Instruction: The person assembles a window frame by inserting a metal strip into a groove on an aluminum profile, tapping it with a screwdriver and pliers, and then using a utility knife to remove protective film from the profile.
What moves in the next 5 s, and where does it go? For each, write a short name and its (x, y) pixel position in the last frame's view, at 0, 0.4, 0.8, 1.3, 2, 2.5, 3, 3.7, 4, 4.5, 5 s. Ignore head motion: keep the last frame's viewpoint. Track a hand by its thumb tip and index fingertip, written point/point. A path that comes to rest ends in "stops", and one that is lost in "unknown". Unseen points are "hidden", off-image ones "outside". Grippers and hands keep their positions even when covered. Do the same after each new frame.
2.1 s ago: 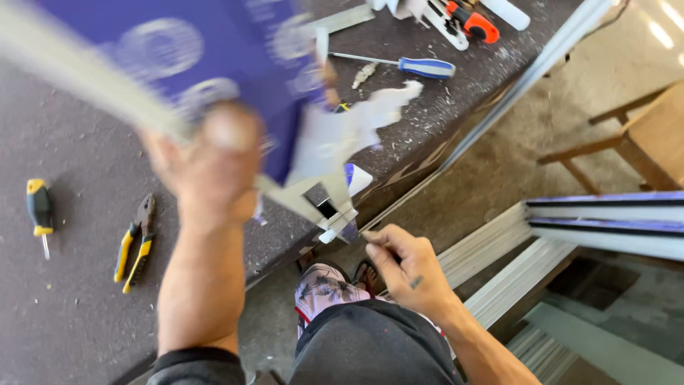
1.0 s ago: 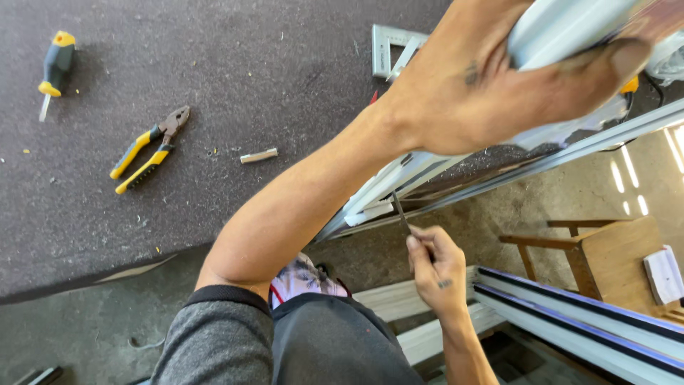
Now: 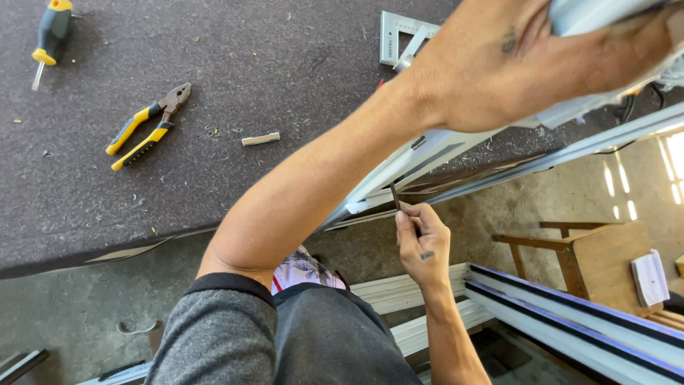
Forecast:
white aluminum profile with purple film: (588, 17) (578, 19) (580, 17) (564, 14) (445, 76) (424, 84) (435, 82) (569, 22) (588, 32) (598, 39) (587, 53)
thin metal hand file: (398, 203) (399, 204) (396, 202) (402, 207) (375, 204) (375, 208) (369, 210) (405, 197) (423, 199) (446, 201) (443, 217)
left hand: (651, 46)/(671, 31) (642, 46)/(657, 39) (664, 36)/(680, 30) (618, 42)/(665, 8) (445, 3)/(438, 11) (433, 76)/(421, 83) (442, 90)/(425, 98) (586, 69)/(557, 62) (609, 86)/(627, 4) (619, 99)/outside (616, 101)/outside
right hand: (405, 224)/(402, 221) (403, 221)/(400, 217) (402, 219)/(400, 217) (402, 221)/(399, 216) (378, 222)/(379, 217) (374, 223)/(378, 218) (370, 227)/(373, 220) (415, 224)/(416, 216) (433, 226)/(435, 219) (444, 211)/(449, 204) (439, 228)/(441, 220)

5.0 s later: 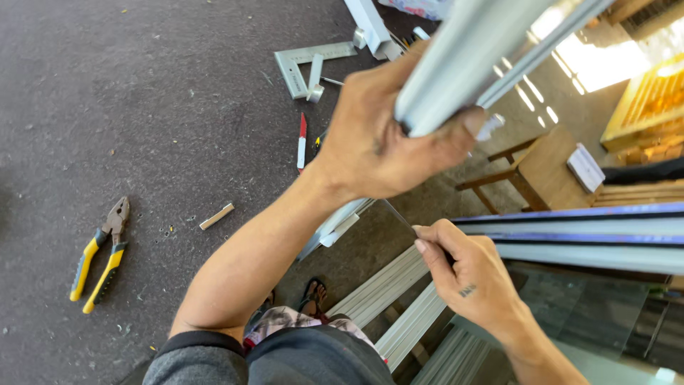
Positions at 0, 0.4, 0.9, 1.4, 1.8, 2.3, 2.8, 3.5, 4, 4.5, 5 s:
white aluminum profile with purple film: (440, 91) (441, 90) (427, 103) (414, 102) (424, 100) (414, 103) (414, 103) (410, 103) (339, 113) (366, 120) (356, 120)
thin metal hand file: (402, 218) (377, 209) (391, 223) (372, 214) (385, 220) (371, 216) (361, 216) (353, 210) (347, 219) (349, 225) (350, 225)
left hand: (473, 120)/(470, 41) (474, 122)/(464, 31) (462, 127)/(447, 63) (460, 124)/(444, 80) (462, 124)/(445, 76) (457, 127)/(438, 88) (453, 125)/(430, 94) (423, 125)/(398, 111) (333, 115)/(329, 78) (375, 143)/(366, 65) (355, 134)/(341, 62)
right hand: (403, 229)/(402, 220) (387, 221)/(390, 214) (396, 237)/(398, 231) (390, 238)/(390, 233) (388, 235)/(390, 228) (387, 240)/(391, 235) (375, 237)/(381, 233) (373, 240)/(376, 238) (364, 244)/(365, 235) (367, 252)/(368, 245) (369, 253)/(370, 248)

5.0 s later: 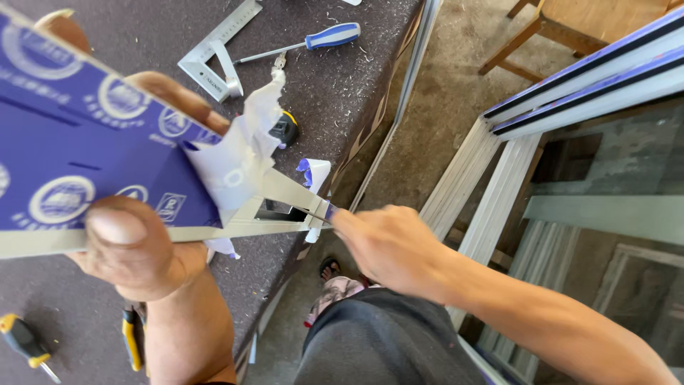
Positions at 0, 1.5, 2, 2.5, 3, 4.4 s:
white aluminum profile with purple film: (144, 171) (182, 118) (198, 131) (190, 129) stops
thin metal hand file: (314, 216) (331, 195) (330, 203) (322, 207) (314, 205) (328, 196)
left hand: (123, 208)/(86, 109) (228, 159)/(192, 61) (228, 161)/(222, 121) (220, 169)/(223, 121) (224, 168)/(223, 125) (224, 171)/(227, 127)
right hand: (347, 235)/(347, 229) (338, 211)/(341, 198) (329, 215)/(338, 205) (329, 219)/(338, 212) (333, 220)/(347, 218) (346, 212)/(356, 206)

